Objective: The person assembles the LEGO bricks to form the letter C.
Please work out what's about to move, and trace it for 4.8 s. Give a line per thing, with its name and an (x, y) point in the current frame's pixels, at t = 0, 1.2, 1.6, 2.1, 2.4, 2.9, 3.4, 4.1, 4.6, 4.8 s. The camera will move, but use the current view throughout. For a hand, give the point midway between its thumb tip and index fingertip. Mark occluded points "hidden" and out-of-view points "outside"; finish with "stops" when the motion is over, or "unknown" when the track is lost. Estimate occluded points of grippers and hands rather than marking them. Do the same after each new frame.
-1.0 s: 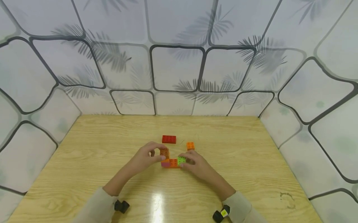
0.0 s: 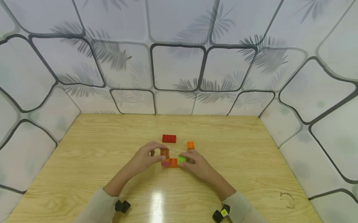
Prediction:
right hand: (179, 160) (179, 159) (179, 159) (179, 157) (179, 146) (172, 136) (168, 136) (168, 138) (170, 138) (172, 139)

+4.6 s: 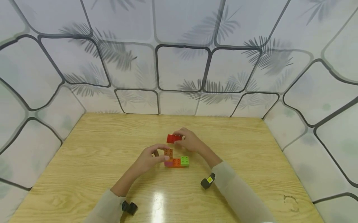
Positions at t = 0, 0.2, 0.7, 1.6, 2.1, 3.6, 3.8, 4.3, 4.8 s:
long red brick: (175, 139) (176, 139) (181, 146) (178, 151) stops
right hand: (173, 138) (175, 139) (179, 145) (176, 152) (175, 153) (175, 152) (176, 151) (176, 152) (188, 143)

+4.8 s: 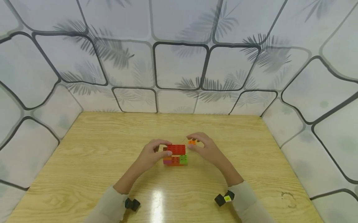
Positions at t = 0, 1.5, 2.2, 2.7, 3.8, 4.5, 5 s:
small orange brick: (192, 143) (192, 143) (189, 149) (188, 152) stops
right hand: (186, 142) (191, 144) (187, 150) (187, 153) stops

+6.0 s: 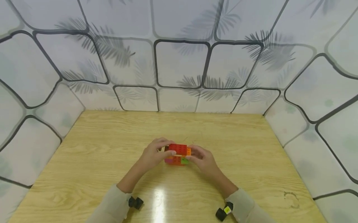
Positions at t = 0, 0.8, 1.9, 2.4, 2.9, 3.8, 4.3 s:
purple, orange and green brick assembly: (177, 160) (177, 160) (177, 160) (177, 161) (178, 165) (179, 168) (179, 169)
left hand: (176, 148) (176, 148) (164, 153) (166, 153) (168, 152) (172, 149) (172, 149)

